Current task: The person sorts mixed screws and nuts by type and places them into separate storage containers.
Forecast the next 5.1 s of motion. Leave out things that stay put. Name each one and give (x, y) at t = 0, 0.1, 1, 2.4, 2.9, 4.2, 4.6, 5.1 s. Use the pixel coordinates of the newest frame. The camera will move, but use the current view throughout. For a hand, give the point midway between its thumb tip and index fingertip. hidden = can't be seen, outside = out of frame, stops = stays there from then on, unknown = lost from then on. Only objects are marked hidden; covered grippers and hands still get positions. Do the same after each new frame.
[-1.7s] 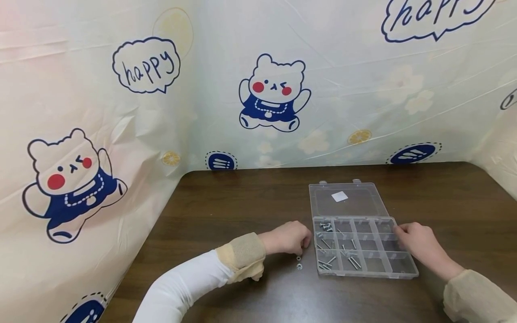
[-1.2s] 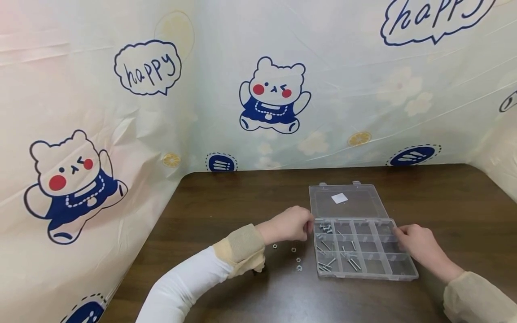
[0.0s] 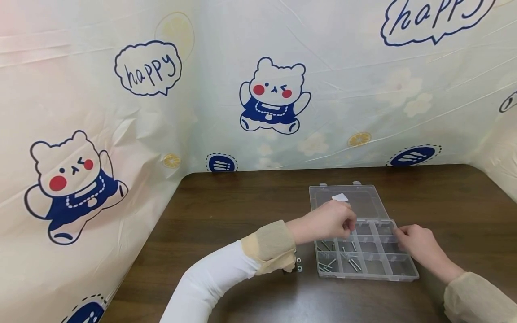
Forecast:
silver hex nut: (347, 230) (351, 231) (370, 252) (379, 270) stops
left hand: (340, 231) (343, 234) (363, 254) (334, 247) (313, 243) (288, 251) stops

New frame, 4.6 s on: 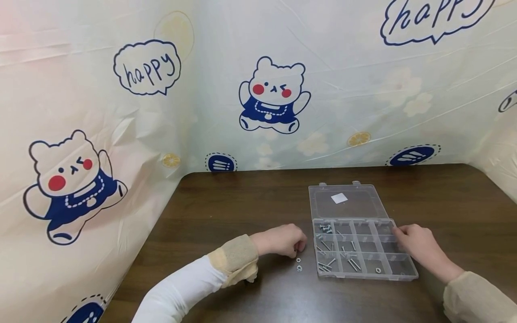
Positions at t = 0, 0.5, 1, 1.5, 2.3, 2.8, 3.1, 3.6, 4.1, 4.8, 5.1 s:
silver hex nut: (296, 249) (297, 247) (307, 237) (326, 235) (348, 237) (363, 244) (368, 249) (372, 265) stops
left hand: (287, 253) (289, 250) (300, 239) (319, 237) (343, 240) (356, 247) (363, 253) (364, 255) (349, 254) (321, 249) (309, 249)

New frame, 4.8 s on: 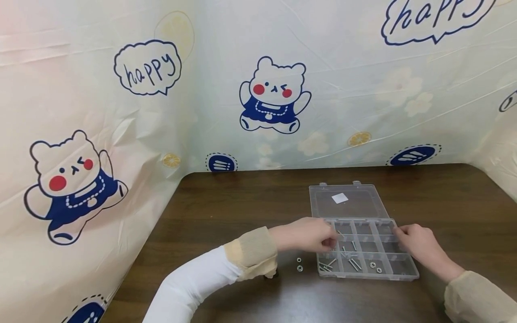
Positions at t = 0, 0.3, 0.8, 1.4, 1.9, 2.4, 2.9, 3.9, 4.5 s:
silver hex nut: (299, 260) (299, 260) (299, 260) (301, 258) (302, 257) (303, 251) (311, 241) (343, 240) (361, 244)
left hand: (322, 249) (310, 249) (298, 253) (293, 261) (293, 262) (294, 254) (302, 244) (337, 241) (354, 247)

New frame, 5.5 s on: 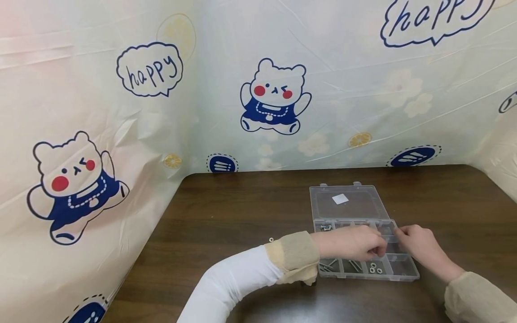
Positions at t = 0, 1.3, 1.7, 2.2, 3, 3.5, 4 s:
silver hex nut: (300, 269) (300, 269) (300, 269) (300, 269) (301, 266) (325, 250) (360, 248)
left hand: (370, 257) (332, 255) (319, 257) (304, 263) (291, 269) (319, 252) (353, 252)

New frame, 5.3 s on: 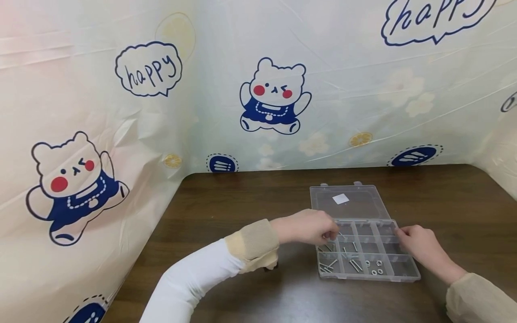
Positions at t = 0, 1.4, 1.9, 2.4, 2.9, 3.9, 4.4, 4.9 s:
silver hex nut: hidden (279, 244) (290, 245) (314, 243) (339, 239) (376, 255) (378, 270) (378, 270)
left hand: (321, 239) (271, 248) (283, 249) (306, 245) (331, 242) (370, 258) (347, 250) (311, 236)

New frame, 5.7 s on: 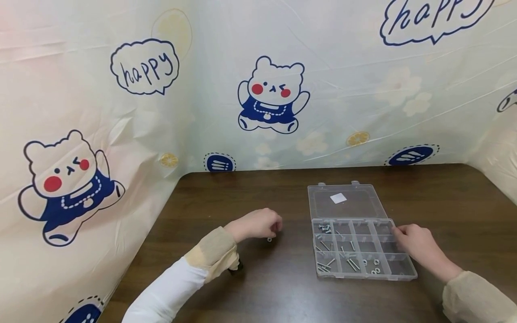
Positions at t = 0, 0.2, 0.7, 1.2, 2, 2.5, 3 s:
silver hex nut: (269, 240) (269, 240) (271, 237) (283, 234) (329, 229) (358, 237) (373, 249)
left hand: (269, 234) (266, 237) (263, 240) (274, 239) (321, 232) (351, 241) (364, 253)

